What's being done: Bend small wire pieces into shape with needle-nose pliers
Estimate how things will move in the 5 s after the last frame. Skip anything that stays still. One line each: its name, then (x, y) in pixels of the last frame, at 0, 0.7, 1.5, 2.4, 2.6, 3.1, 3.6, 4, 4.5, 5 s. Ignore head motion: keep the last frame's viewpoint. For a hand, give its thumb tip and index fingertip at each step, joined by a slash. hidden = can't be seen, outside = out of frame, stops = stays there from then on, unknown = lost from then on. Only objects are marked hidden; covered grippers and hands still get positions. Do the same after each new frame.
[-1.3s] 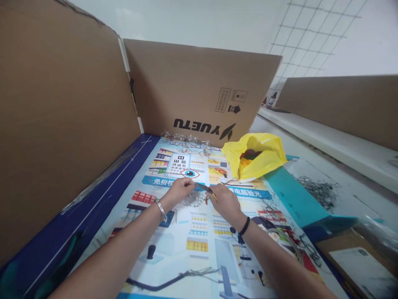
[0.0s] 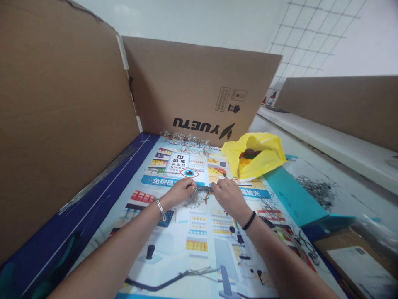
right hand: (215, 189)/(214, 189) (209, 193)/(210, 191) (208, 194)/(210, 196) (211, 192)/(212, 188) (212, 192)/(212, 187) (210, 192)/(212, 189) (213, 191)/(214, 187) (215, 190)/(215, 186) (211, 192)/(213, 188) (209, 193)/(212, 191)

